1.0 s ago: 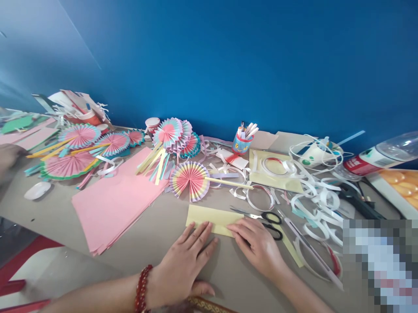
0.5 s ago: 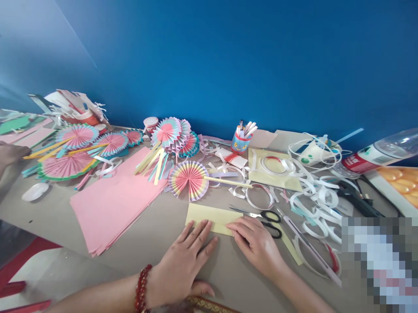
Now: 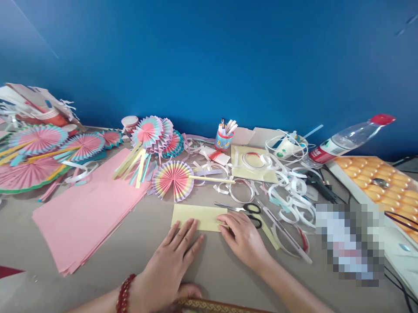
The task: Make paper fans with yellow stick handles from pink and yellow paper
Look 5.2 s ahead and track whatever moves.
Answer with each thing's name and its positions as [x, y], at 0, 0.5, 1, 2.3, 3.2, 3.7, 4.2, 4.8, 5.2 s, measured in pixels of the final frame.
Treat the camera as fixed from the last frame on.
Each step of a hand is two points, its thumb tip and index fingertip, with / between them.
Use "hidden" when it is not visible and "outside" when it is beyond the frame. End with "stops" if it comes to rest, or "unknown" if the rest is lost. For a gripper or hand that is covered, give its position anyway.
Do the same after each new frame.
folded yellow paper strip: [199, 217] [200, 218] [200, 218] [200, 218] [209, 237] [204, 235] [197, 233] [200, 226] [201, 225]
left hand: [204, 295]/[206, 236] [204, 294]/[205, 232] [205, 279]/[202, 229] [176, 255]/[180, 226] [177, 239]/[184, 225] [197, 229]/[206, 208] [193, 226]/[202, 210] [181, 230]/[183, 235] [184, 226]/[185, 230]
right hand: [223, 224]/[218, 222] [224, 222]/[219, 222] [216, 232]/[205, 228] [221, 242]/[211, 232] [225, 237]/[212, 228] [222, 246]/[209, 237] [216, 240]/[212, 242] [222, 236]/[219, 239] [219, 230]/[217, 236]

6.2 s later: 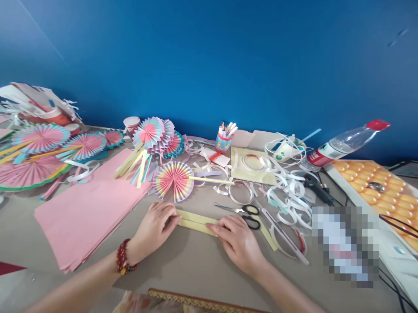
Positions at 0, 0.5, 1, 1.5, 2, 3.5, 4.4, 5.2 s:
left hand: [177, 215]/[174, 222] [178, 218]/[175, 216] [196, 290]/[203, 234] [197, 289]/[202, 234] [196, 290]/[205, 237] unknown
right hand: [224, 231]/[208, 227] [224, 233]/[204, 226] [221, 233]/[203, 225] [223, 233]/[203, 227] [222, 229]/[210, 223] [217, 241]/[205, 230] [210, 253]/[202, 230] [206, 252]/[203, 231]

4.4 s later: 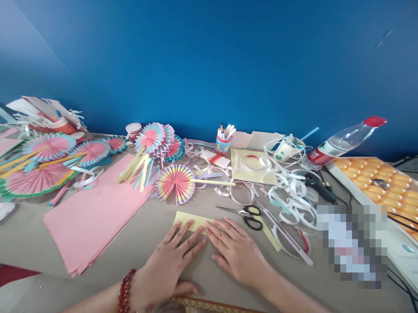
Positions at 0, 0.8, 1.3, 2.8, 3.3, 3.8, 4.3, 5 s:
left hand: [199, 294]/[208, 240] [194, 279]/[205, 231] [176, 264]/[186, 226] [187, 223]/[186, 229] [186, 221]/[184, 226] [186, 221]/[184, 226] [186, 220]/[183, 225] [175, 219]/[172, 224]
right hand: [212, 253]/[204, 231] [208, 252]/[204, 232] [229, 250]/[223, 236] [224, 228]/[224, 235] [225, 227]/[227, 233] [227, 226]/[228, 232] [228, 227]/[229, 232] [231, 232]/[214, 232]

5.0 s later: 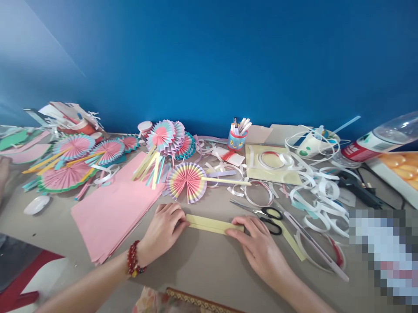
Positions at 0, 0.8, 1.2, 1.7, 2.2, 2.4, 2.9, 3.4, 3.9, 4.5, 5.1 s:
folded yellow paper strip: [212, 225] [213, 226] [214, 226] [212, 225] [221, 227] [218, 225] [219, 228] [218, 226] [215, 228] [227, 237] [219, 239]
left hand: [187, 219]/[183, 223] [181, 222]/[201, 222] [181, 225]/[210, 230] [164, 231]/[190, 225] [208, 273]/[220, 232] [206, 285]/[220, 230] [206, 285]/[220, 232] [207, 289]/[221, 232] [192, 266]/[201, 228] [217, 267]/[225, 239] [202, 247]/[219, 246]
right hand: [246, 235]/[228, 234] [241, 235]/[219, 233] [240, 236]/[220, 233] [241, 235]/[220, 234] [238, 236]/[219, 233] [236, 238]/[220, 234] [260, 244]/[237, 238] [237, 250]/[227, 232] [241, 250]/[231, 236] [241, 284]/[232, 282] [234, 247]/[225, 243]

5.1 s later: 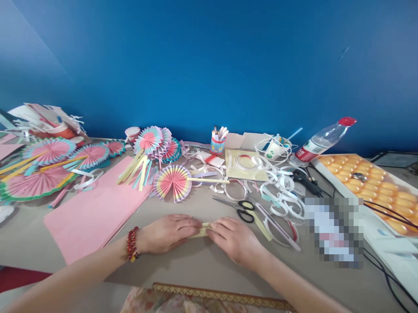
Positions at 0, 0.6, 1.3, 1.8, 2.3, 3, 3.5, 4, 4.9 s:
left hand: [188, 238]/[203, 235] [185, 234]/[187, 238] [182, 227]/[181, 234] [182, 227]/[180, 234] [182, 228]/[180, 234] [175, 226]/[172, 232] [175, 226]/[171, 231] [161, 231]/[179, 221] [176, 240]/[193, 237]
right hand: [216, 236]/[209, 234] [219, 233]/[216, 237] [219, 225]/[221, 230] [220, 225]/[222, 230] [219, 225]/[222, 229] [222, 226]/[209, 229] [222, 226]/[208, 230] [221, 227]/[208, 231] [214, 236]/[205, 231]

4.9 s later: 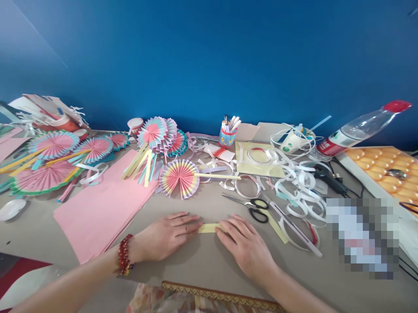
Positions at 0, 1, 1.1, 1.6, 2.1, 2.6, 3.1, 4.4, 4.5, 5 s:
left hand: [184, 240]/[202, 236] [185, 243]/[203, 233] [187, 241]/[202, 234] [200, 230]/[201, 232] [199, 227]/[197, 231] [199, 220]/[199, 226] [196, 226]/[209, 224] [185, 220]/[181, 223] [182, 219]/[178, 223] [215, 271]/[217, 223]
right hand: [224, 236]/[215, 231] [247, 236]/[240, 229] [234, 235]/[228, 231] [223, 231]/[220, 233] [221, 227]/[223, 232] [222, 223]/[224, 226] [228, 223]/[220, 226] [221, 237]/[213, 227] stops

